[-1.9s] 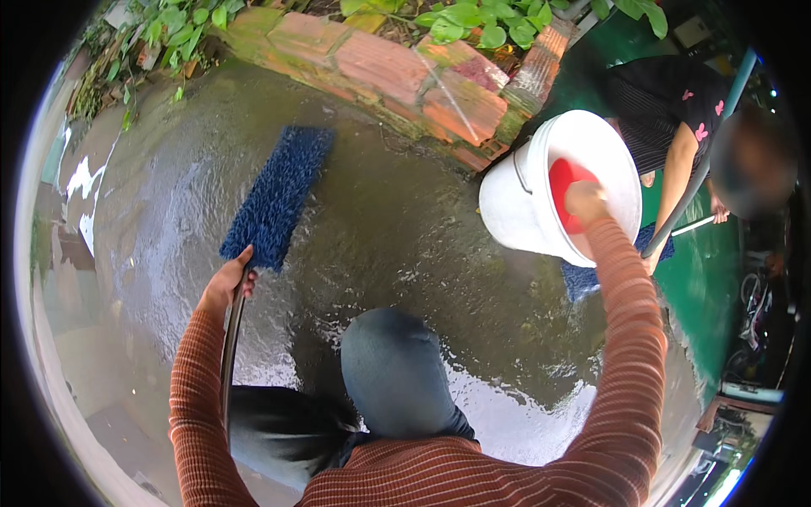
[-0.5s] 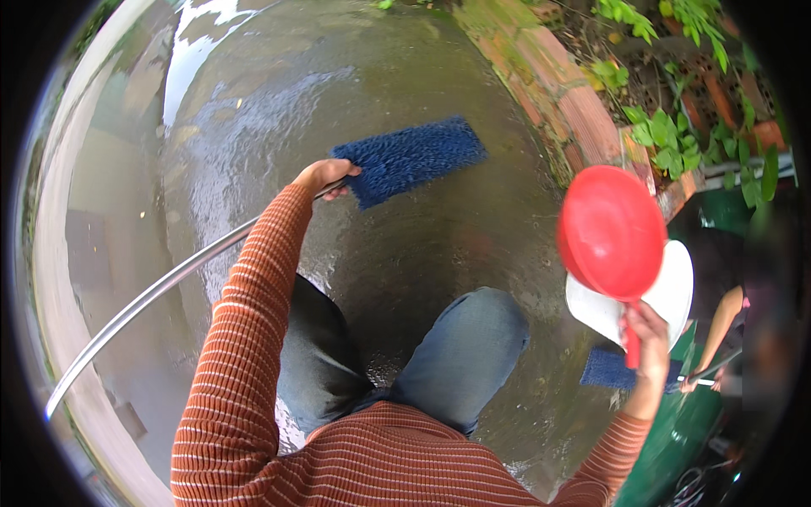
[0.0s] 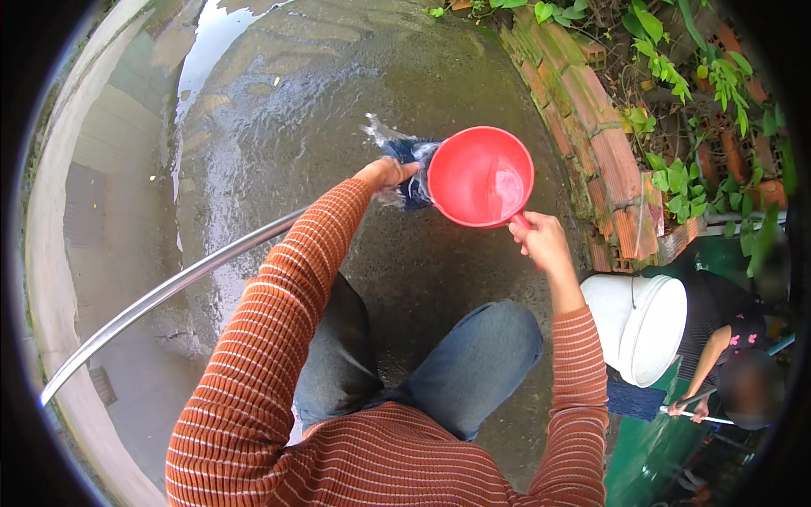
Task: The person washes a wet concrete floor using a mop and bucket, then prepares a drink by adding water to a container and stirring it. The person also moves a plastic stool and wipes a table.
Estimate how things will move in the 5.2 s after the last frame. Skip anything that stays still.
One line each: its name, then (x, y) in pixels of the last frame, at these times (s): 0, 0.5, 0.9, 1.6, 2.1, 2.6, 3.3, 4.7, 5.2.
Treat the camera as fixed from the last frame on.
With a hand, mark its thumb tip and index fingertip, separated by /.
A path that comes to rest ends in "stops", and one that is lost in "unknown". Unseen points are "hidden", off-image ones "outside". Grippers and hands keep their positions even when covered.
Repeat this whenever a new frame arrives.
blue flat mop with metal handle: (418, 175) (437, 178) (439, 166) (498, 160) (439, 175) (446, 169) (441, 167) (436, 174) (486, 163)
red plastic water scoop: (482, 177) (542, 168) (509, 149) (438, 161) (475, 147) (494, 154) (495, 155) (493, 164) (421, 161)
left hand: (418, 169)/(392, 187) (404, 169)/(382, 189) (414, 159)/(392, 183) (411, 173)/(400, 194) (415, 169)/(392, 193) (416, 175)/(393, 198) (404, 176)/(389, 188) (400, 176)/(389, 200) (402, 177)/(384, 202)
right hand: (514, 225)/(516, 225) (555, 192)/(562, 198) (527, 193)/(535, 180) (472, 218)/(481, 212) (494, 204)/(501, 201) (505, 208)/(513, 204) (502, 207)/(512, 205) (499, 225)/(511, 219) (458, 223)/(466, 213)

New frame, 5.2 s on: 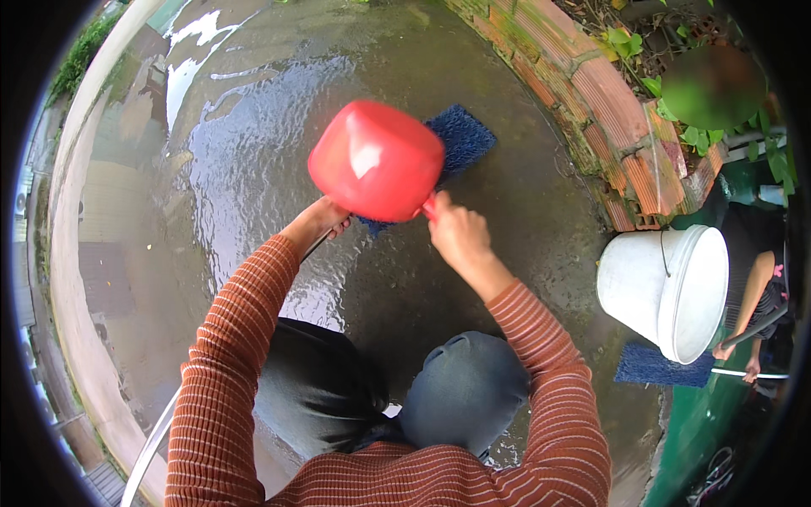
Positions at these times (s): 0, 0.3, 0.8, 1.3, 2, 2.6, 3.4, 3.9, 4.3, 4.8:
blue flat mop with metal handle: (454, 142) (418, 161) (417, 153) (416, 155) (420, 159) (412, 157) (392, 163) (416, 146) stops
red plastic water scoop: (378, 161) (521, 140) (723, 308) (666, 282) (702, 302) (596, 223) (416, 110) (638, 145) (691, 294) (658, 299)
left hand: (360, 186)/(348, 218) (365, 176)/(346, 211) (348, 167)/(330, 198) (346, 180)/(331, 208) (350, 177)/(334, 205) (358, 158)/(347, 197) (370, 146)/(360, 171) (362, 135)/(348, 170) (348, 138)/(325, 178) (339, 143)/(319, 179)
right hand: (437, 220)/(445, 207) (527, 195)/(534, 192) (706, 353)/(708, 353) (652, 302)/(653, 302) (704, 337)/(695, 346) (645, 301)/(631, 307) (460, 151)/(479, 146) (654, 233)/(665, 208) (699, 319)/(699, 324) (649, 329)/(651, 328)

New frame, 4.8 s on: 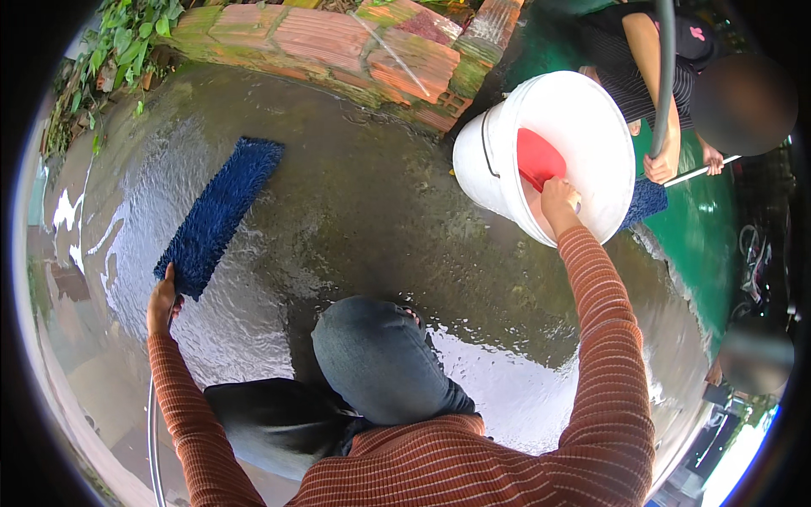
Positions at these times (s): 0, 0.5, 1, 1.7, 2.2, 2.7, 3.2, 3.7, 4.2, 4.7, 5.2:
blue flat mop with metal handle: (219, 215) (220, 214) (215, 216) (180, 215) (156, 217) (91, 201) (121, 144) (152, 216) (154, 388) (174, 466) (201, 494)
red plastic water scoop: (540, 160) (541, 171) (587, 112) (293, 111) (183, 124) (164, 125) (402, 155) (545, 167) (516, 125) stops
left hand: (168, 263)/(177, 296) (171, 262)/(181, 295) (172, 256)/(180, 294) (159, 221)/(155, 254) (125, 212)/(123, 219) (54, 178)/(52, 197) (78, 135)/(68, 170) (105, 216)/(87, 250) (120, 400)/(108, 385) (160, 474)/(155, 476) (188, 505)/(157, 483)
right hand: (548, 195)/(553, 191) (544, 196)/(543, 207) (627, 154)/(614, 168) (261, 184)/(280, 188) (98, 149)/(119, 135) unknown

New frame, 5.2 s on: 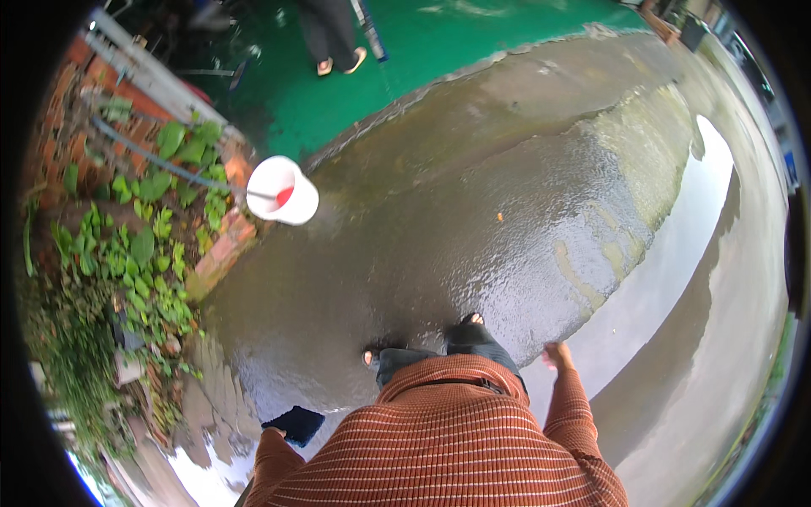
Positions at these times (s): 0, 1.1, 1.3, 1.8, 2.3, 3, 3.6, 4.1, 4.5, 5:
blue flat mop with metal handle: (295, 425) (445, 130) (458, 115) (469, 91) (460, 76) (486, 20) (490, 26) (499, 45) stops
left hand: (287, 430)/(275, 432) (435, 130)/(418, 136) (444, 116)/(428, 122) (466, 91)/(451, 96) (459, 80)/(448, 87) (490, 22)/(481, 26) (500, 28)/(496, 35) (515, 47)/(516, 57) (523, 49)/(524, 59) (520, 44)/(523, 54)
right hand: (543, 348)/(541, 352) (612, 190)/(609, 191) (598, 192)/(593, 195) (618, 114)/(615, 116) (567, 54)/(566, 58) (557, 24)/(554, 25) (552, 20)/(550, 22) (540, 17)/(538, 20) (539, 20)/(536, 22) (543, 23)/(541, 26)

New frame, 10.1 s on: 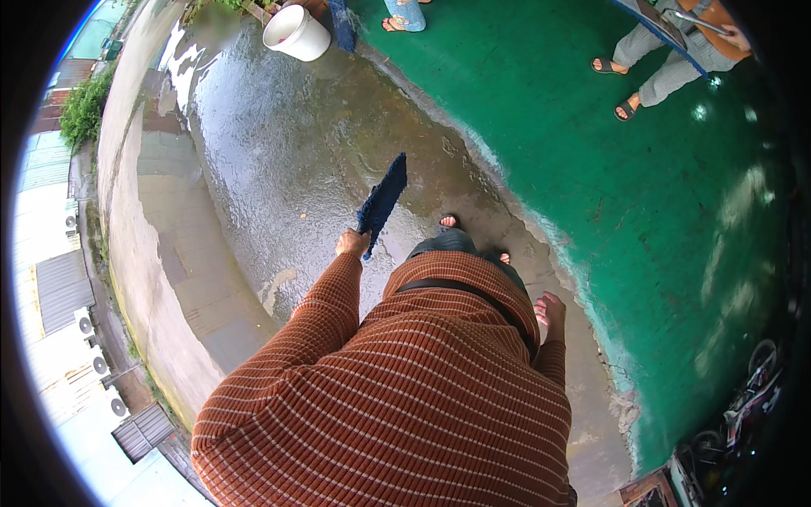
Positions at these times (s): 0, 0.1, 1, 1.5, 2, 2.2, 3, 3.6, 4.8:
blue flat mop with metal handle: (383, 203) (383, 201) (378, 156) (365, 91) (350, 57) (349, 55) (337, 59) (376, 134) (353, 169)
left hand: (369, 232)/(351, 235) (369, 232)/(351, 235) (357, 211)/(343, 218) (335, 173)/(332, 191) (323, 146)/(334, 171) (322, 145)/(334, 170) (315, 150)/(319, 167) (331, 189)/(317, 182) (332, 221)/(319, 222)
right hand: (543, 296)/(543, 292) (543, 296)/(543, 292) (540, 295)/(540, 291) (542, 298)/(542, 294) (539, 300)/(540, 296) (539, 300)/(539, 296) (533, 293)/(534, 288) (519, 286)/(518, 281) (518, 270)/(517, 266)

